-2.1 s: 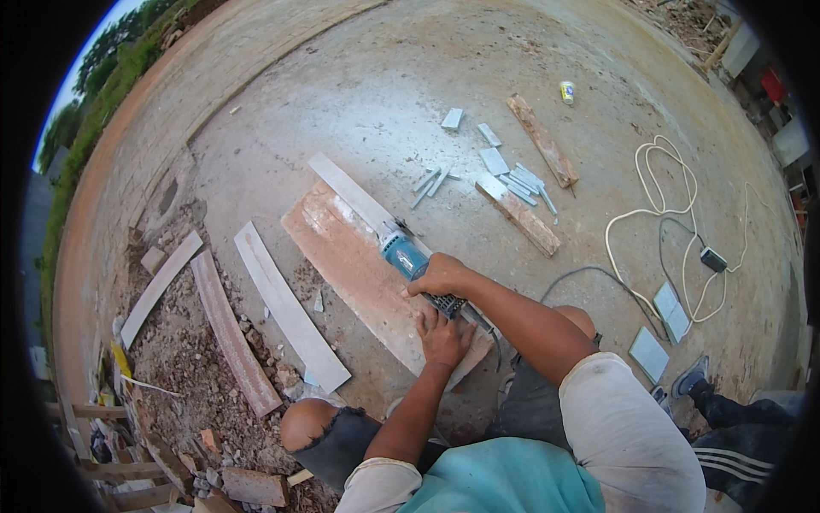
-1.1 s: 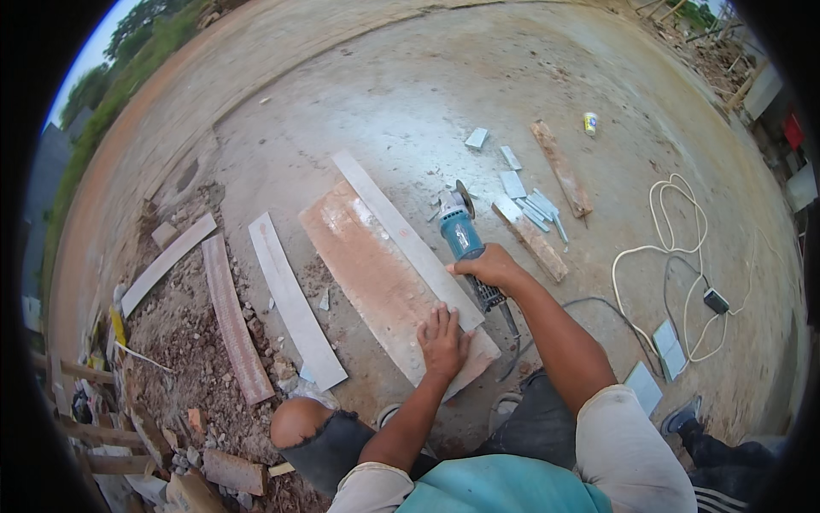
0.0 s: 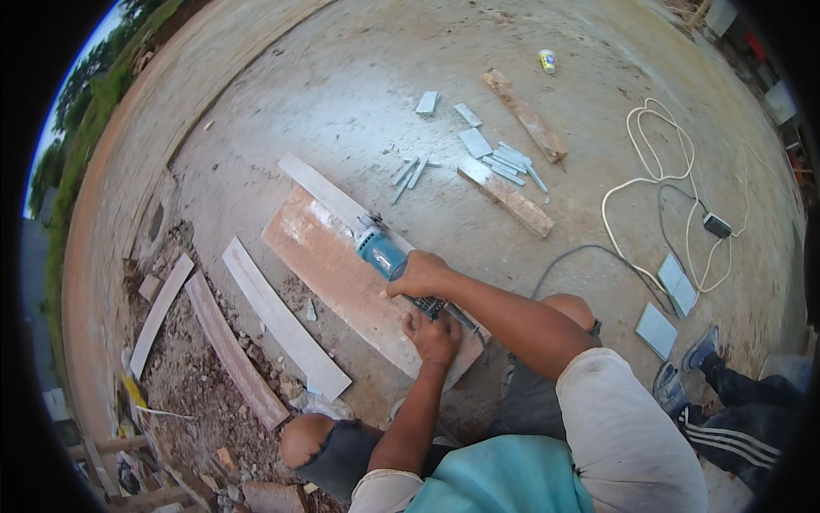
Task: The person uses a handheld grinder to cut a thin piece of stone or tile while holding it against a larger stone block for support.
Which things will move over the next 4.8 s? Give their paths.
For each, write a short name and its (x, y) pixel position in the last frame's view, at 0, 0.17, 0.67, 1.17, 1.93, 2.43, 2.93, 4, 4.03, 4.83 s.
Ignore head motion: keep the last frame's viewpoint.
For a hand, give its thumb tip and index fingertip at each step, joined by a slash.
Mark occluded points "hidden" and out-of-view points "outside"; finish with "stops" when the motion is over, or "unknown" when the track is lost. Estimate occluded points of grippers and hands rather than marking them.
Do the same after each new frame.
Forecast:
teal angle grinder: (389, 260) (388, 260) (389, 258) (392, 259) (393, 261) (395, 262) (397, 264) (400, 267) stops
left hand: (452, 321)/(442, 315) (452, 321)/(442, 317) (454, 318)/(445, 309) (456, 318)/(447, 307) (456, 317)/(449, 307) (456, 315)/(449, 307) (455, 315)/(449, 305) (455, 314)/(446, 299) stops
right hand: (390, 297)/(417, 271) (388, 296)/(416, 269) (390, 294)/(418, 270) (393, 295)/(421, 272) (395, 296)/(422, 272) (397, 298)/(425, 275) (399, 300)/(427, 279) (403, 302)/(432, 283) (404, 302)/(432, 283) (413, 302)/(437, 288)

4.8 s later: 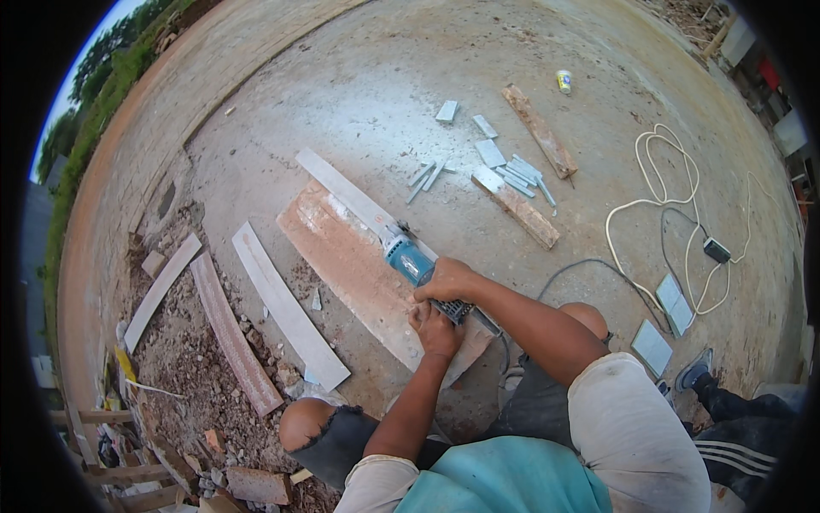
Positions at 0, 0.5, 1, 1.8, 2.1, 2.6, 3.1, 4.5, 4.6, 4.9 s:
teal angle grinder: (415, 265) (418, 267) (422, 271) (424, 272) (425, 274) (426, 275) (429, 278) (435, 286) stops
right hand: (421, 297)/(444, 287) (423, 299)/(446, 291) (427, 302)/(449, 293) (427, 306)/(451, 295) (427, 308)/(453, 295) (429, 310)/(454, 296) (431, 312)/(456, 299) (438, 322)/(462, 306) stops

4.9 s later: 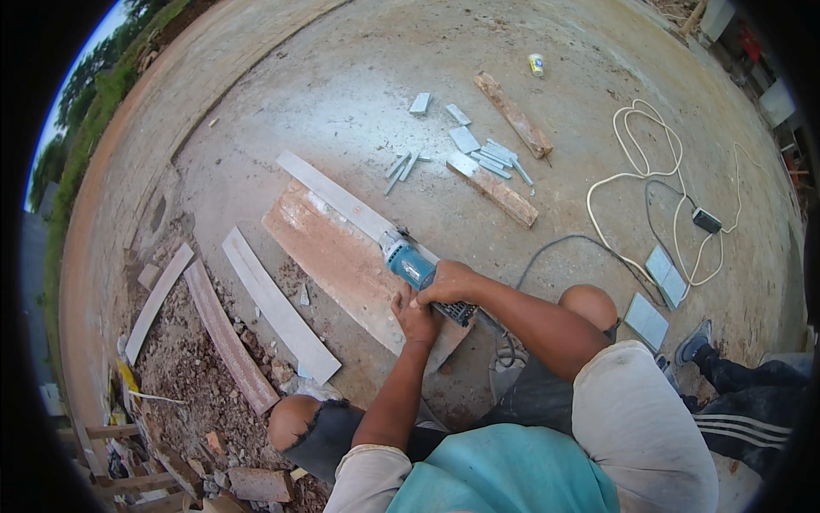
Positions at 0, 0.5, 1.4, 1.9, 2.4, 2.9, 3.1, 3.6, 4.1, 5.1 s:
teal angle grinder: (416, 269) (419, 272) (437, 252) (448, 253) (421, 275) (415, 273) (415, 273) (417, 274) (421, 275) (424, 278)
left hand: (435, 303)/(427, 286) (437, 306)/(429, 285) (435, 289)/(427, 277) (385, 246)/(371, 228) (369, 254)/(369, 228) (372, 255)/(369, 230) (373, 255)/(370, 229) stops
right hand: (420, 304)/(445, 288) (423, 308)/(449, 290) (434, 284)/(458, 271) (443, 291)/(464, 280) (422, 312)/(445, 292) (418, 310)/(442, 291) (419, 310)/(443, 286) (421, 311)/(445, 290) (424, 313)/(448, 296) (428, 315)/(452, 296)

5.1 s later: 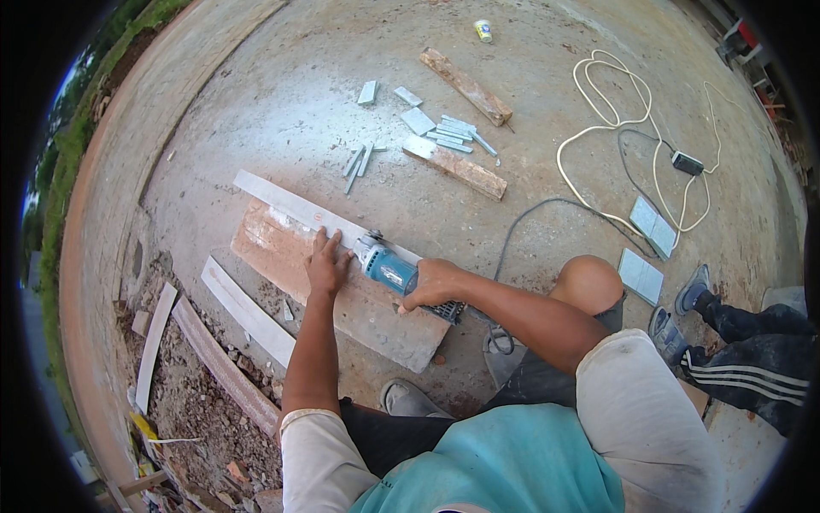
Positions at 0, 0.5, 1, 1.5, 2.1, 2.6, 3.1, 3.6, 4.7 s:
teal angle grinder: (397, 273) (399, 275) (402, 277) (404, 278) (408, 281) (408, 280) (412, 282) (415, 283) (419, 287)
right hand: (407, 311)/(430, 286) (409, 313)/(432, 287) (412, 315)/(434, 290) (414, 316)/(435, 292) (418, 319)/(438, 291) (419, 318)/(439, 293) (421, 319)/(440, 295) (423, 321)/(446, 298) (430, 325)/(449, 301)

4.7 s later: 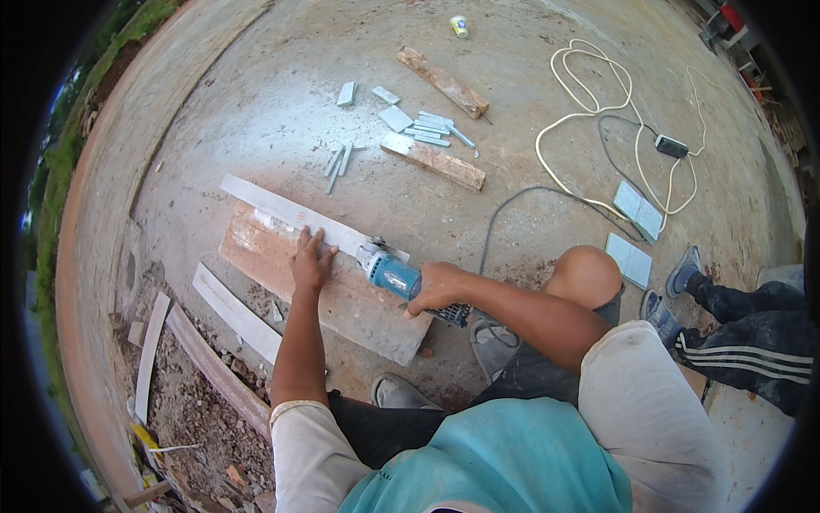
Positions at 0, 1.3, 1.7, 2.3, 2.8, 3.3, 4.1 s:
teal angle grinder: (401, 280) hidden (409, 283) (410, 285) (414, 287) stops

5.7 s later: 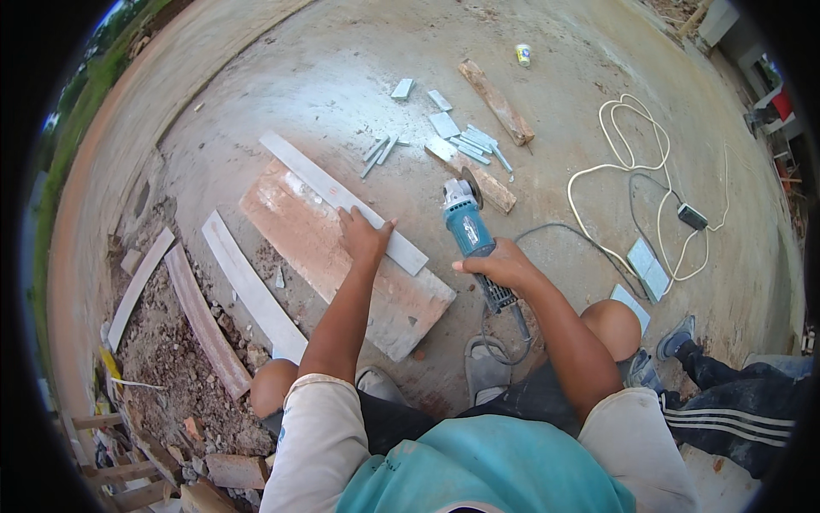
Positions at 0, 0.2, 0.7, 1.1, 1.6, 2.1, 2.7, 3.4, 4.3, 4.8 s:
teal angle grinder: (474, 240) (477, 235) (450, 214) (440, 210) (407, 226) (374, 271) (363, 294) (369, 273) (364, 277) (365, 284)
long narrow pale tile strip: (341, 199) (336, 201) (311, 216) (308, 230) (328, 251) (327, 260) (324, 268) (322, 265) (322, 261) (316, 254)
left hand: (391, 223)/(352, 209) (383, 228)/(343, 210) (339, 266)/(327, 259) (312, 283)/(307, 277) (314, 314)/(312, 303) (321, 305)/(315, 301) (318, 306)/(316, 305) (317, 306)/(315, 305) (298, 309)/(291, 309) (343, 275)/(343, 284)
right hand: (461, 268)/(476, 262) (464, 262)/(479, 259) (440, 240)/(452, 242) (433, 233)/(439, 234) (415, 249)/(406, 252) (399, 285)/(376, 295) (383, 302)/(369, 316) (388, 277)/(371, 296) (379, 297)/(369, 302) (364, 320)/(370, 300)

